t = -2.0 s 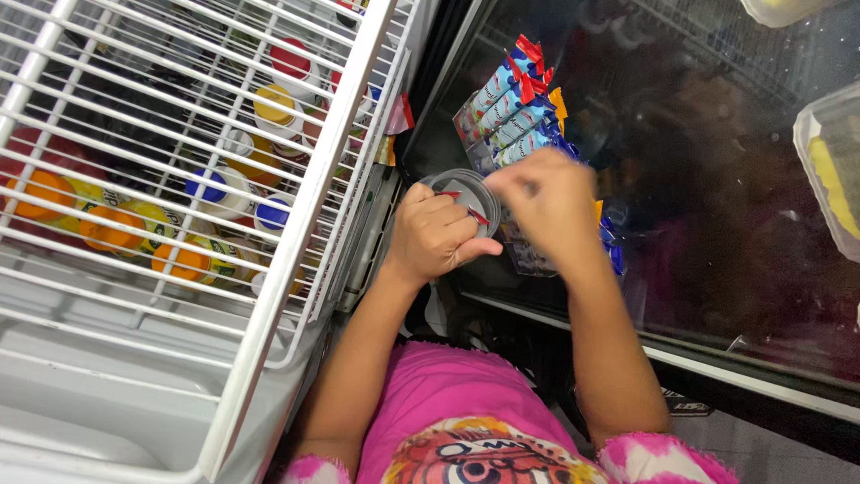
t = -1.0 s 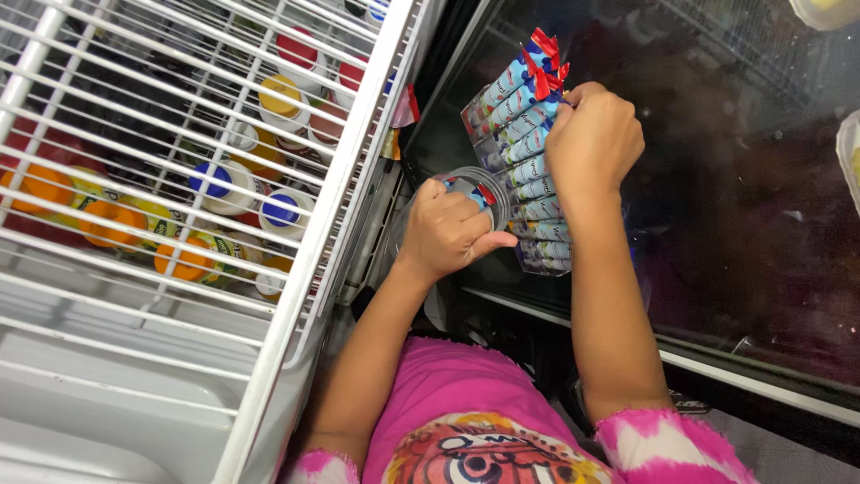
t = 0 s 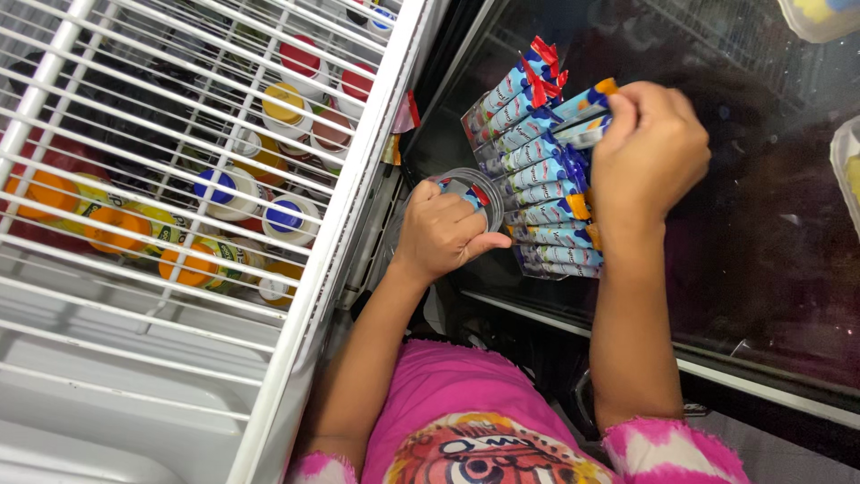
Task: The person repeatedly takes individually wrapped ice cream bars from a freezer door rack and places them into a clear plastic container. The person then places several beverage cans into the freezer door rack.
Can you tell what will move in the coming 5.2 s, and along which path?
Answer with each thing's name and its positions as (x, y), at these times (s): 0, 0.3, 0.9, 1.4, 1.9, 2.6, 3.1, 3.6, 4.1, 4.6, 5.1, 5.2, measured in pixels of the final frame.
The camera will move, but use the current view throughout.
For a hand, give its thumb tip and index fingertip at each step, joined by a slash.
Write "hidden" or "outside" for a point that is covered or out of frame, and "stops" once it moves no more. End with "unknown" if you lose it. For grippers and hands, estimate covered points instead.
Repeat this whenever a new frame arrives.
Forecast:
clear plastic jar: (461, 206) (455, 211) (459, 207) (455, 200) (461, 213) (460, 213) (457, 214) (433, 219) (426, 217) stops
blue stick pack with orange ends: (575, 109) (601, 96) (549, 169) (483, 199) hidden hidden hidden hidden hidden hidden hidden hidden
blue stick pack with orange ends: (580, 133) (619, 118) (568, 183) (497, 219) hidden hidden hidden hidden hidden hidden hidden hidden
blue stick pack with dark blue ends: hidden hidden (541, 127) (541, 127) (541, 127) (531, 137) (534, 132) (533, 134) (526, 135) stops
left hand: (512, 246)/(467, 237) (504, 249)/(465, 235) (500, 264)/(466, 211) (500, 272)/(459, 220) (516, 270)/(472, 235) (518, 263)/(479, 230) (517, 262)/(477, 229) (524, 227)/(505, 174) (524, 211)/(511, 160) (525, 197)/(512, 143) stops
right hand: (623, 99)/(625, 97) (687, 97)/(688, 78) (642, 131)/(638, 135) (528, 184)/(524, 179) (554, 133)/(565, 122) (567, 114)/(555, 115) (570, 109)/(588, 103) (569, 131)/(567, 122) (550, 143)/(556, 139) (551, 130)/(560, 115) (547, 114)/(565, 96) (548, 99)/(557, 101)

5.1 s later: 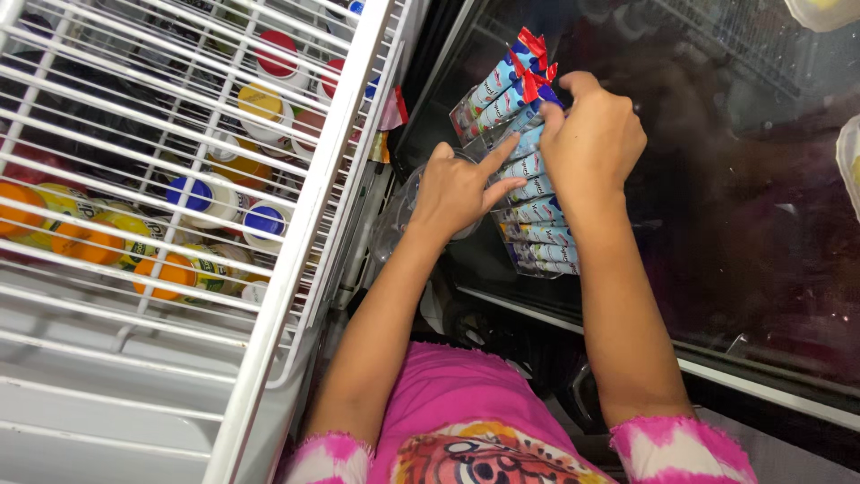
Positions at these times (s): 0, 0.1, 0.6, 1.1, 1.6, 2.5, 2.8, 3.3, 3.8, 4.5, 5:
clear plastic jar: (417, 208) (418, 209) (416, 211) (418, 212) (420, 208) (429, 231) (407, 239) (436, 236) (429, 237) (420, 228) (439, 234)
blue stick pack with red ends: hidden hidden hidden hidden hidden hidden hidden hidden (573, 138) (516, 141) (519, 135)
left hand: (523, 184)/(516, 135) (524, 185)/(517, 136) (524, 178)/(519, 135) (520, 178)/(520, 136) (520, 174)/(517, 128) (480, 289)/(453, 266) (494, 291)/(451, 271) (488, 265)/(453, 253) (490, 243)/(464, 227) (513, 204)/(496, 178) (491, 283)/(464, 254)
right hand: (546, 107)/(565, 88) (548, 91)/(556, 94) (554, 91)/(568, 99) (544, 127)/(552, 127) (546, 116)/(556, 116) (474, 229)/(474, 227) (464, 229)/(469, 225) (462, 227)/(467, 224) (633, 114)/(633, 99) (534, 114)/(554, 105) (476, 216)/(490, 180)

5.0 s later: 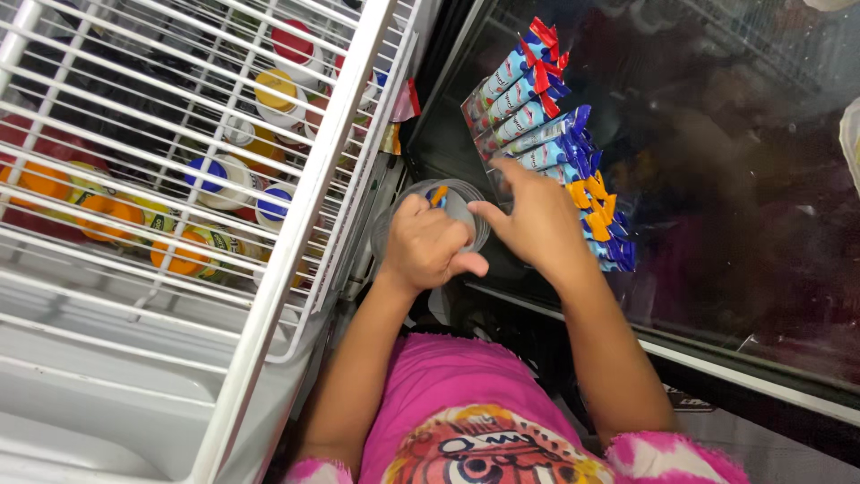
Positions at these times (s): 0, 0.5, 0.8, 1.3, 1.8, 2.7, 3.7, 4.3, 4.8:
clear plastic jar: (438, 219) (449, 213) (425, 208) (419, 216) (445, 221) (435, 208) (452, 214) (435, 225) (417, 232)
blue stick pack with red ends: hidden hidden hidden hidden (488, 214) (576, 137) (564, 146) (539, 165) (539, 165)
left hand: (489, 269)/(462, 240) (485, 262)/(426, 175) (472, 251)/(439, 195) (474, 272)/(470, 210) (472, 257)/(451, 184) (486, 233)/(511, 143) (491, 244)/(492, 144) (483, 261)/(469, 181) (474, 269)/(480, 191)
right hand: (476, 202)/(490, 165) (482, 193)/(482, 179) (459, 244)/(461, 235) (448, 285)/(428, 259) (502, 204)/(506, 189) (608, 73)/(617, 78) (566, 115)/(583, 119) (488, 235)/(490, 213) (453, 246)/(447, 219)

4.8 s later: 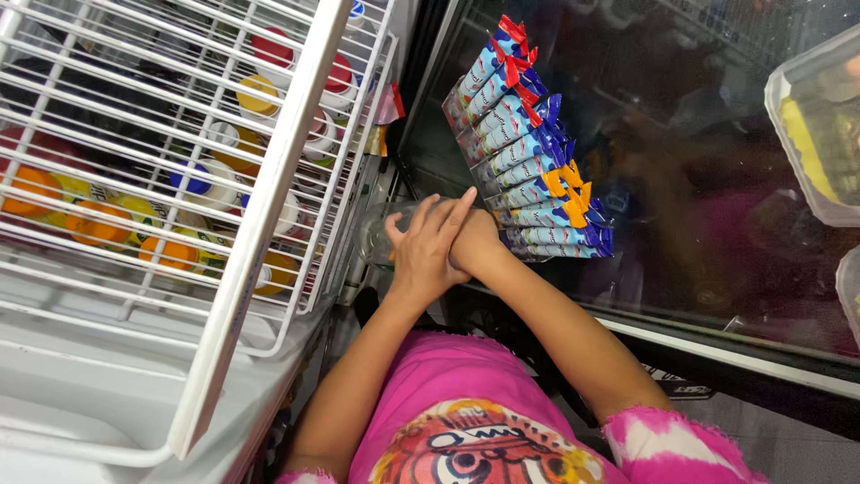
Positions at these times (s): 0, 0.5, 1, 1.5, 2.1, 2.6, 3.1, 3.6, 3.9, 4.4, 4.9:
clear plastic jar: (410, 233) (436, 235) (427, 231) (429, 232) (425, 239) (424, 239) (446, 216) (447, 217) (452, 216) (435, 222) (429, 244)
blue stick pack with orange ends: hidden (465, 226) (547, 129) (543, 128) (539, 129) (524, 135) (508, 138) (517, 130) stops
blue stick pack with orange ends: hidden hidden hidden hidden hidden hidden (462, 215) (459, 215) (463, 209) (462, 222) (491, 205)
blue stick pack with red ends: (504, 133) (504, 133) (504, 133) (504, 133) (504, 133) (504, 133) (504, 133) (515, 155) (519, 149) stops
left hand: (467, 269)/(471, 191) (473, 264)/(458, 176) (490, 249)/(491, 151) (498, 241)/(511, 143) (500, 252)/(507, 152) (499, 249)/(497, 144) (485, 243)/(441, 157) (483, 249)/(438, 161) (483, 251)/(438, 164) (481, 258)/(451, 172) (478, 275)/(460, 178)
right hand: (447, 249)/(442, 222) (482, 213)/(478, 202) (575, 106)/(588, 88) (564, 103)/(581, 91) (561, 108)/(573, 97) (541, 116)/(559, 101) (535, 105)/(549, 106) (553, 130)/(568, 123) (557, 121)/(568, 121) (479, 233)/(478, 214) (469, 241)/(476, 233)

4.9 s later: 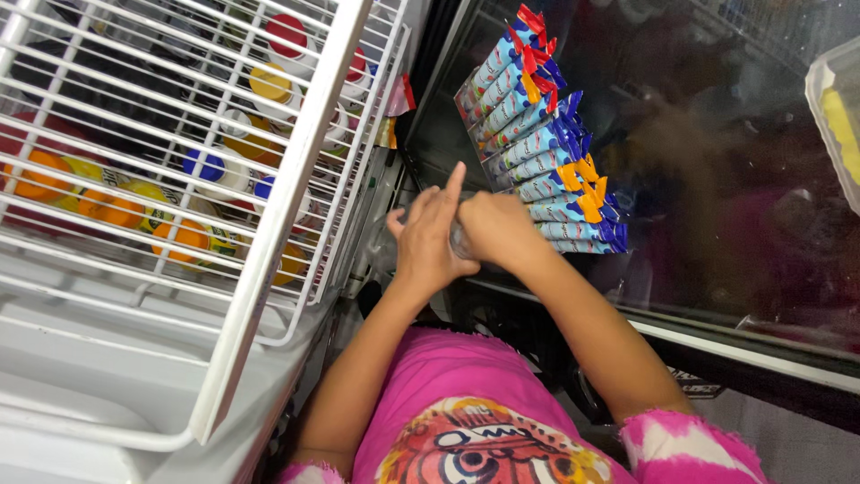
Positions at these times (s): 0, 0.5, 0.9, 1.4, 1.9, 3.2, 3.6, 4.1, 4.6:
clear plastic jar: (427, 235) (455, 218) (428, 238) (428, 236) (428, 234) (435, 234) (435, 232) (437, 230) (437, 212)
blue stick pack with orange ends: (489, 197) (521, 178) (558, 130) (550, 132) (547, 136) (532, 136) (538, 132) (533, 133) (544, 127)
left hand: (476, 267)/(459, 169) (480, 251)/(450, 162) (486, 264)/(486, 163) (495, 253)/(511, 148) (496, 251)/(506, 147) (503, 252)/(509, 139) (502, 251)/(513, 143) (499, 250)/(510, 139) (492, 224)/(505, 103)
right hand: (467, 234)/(475, 226) (551, 140)/(554, 140) (598, 98)/(602, 102) (580, 94)/(583, 103) (569, 112)/(583, 96) (543, 119)/(566, 111) (566, 109)/(575, 108) (551, 128)/(568, 123) (634, 115)/(623, 100)

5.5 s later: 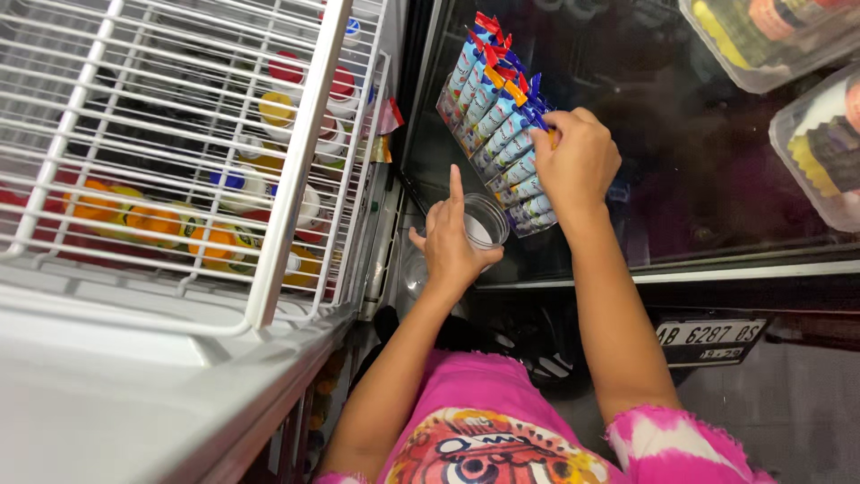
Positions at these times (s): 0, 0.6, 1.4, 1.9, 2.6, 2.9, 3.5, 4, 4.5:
clear plastic jar: (460, 234) (463, 246) outside outside outside outside outside outside outside
left hand: (500, 255)/(450, 171) (491, 260)/(433, 178) (401, 483)/(265, 481) outside outside outside outside outside outside
right hand: (533, 134)/(545, 125) (548, 165)/(555, 140) (383, 474)/(334, 476) outside outside outside outside outside outside

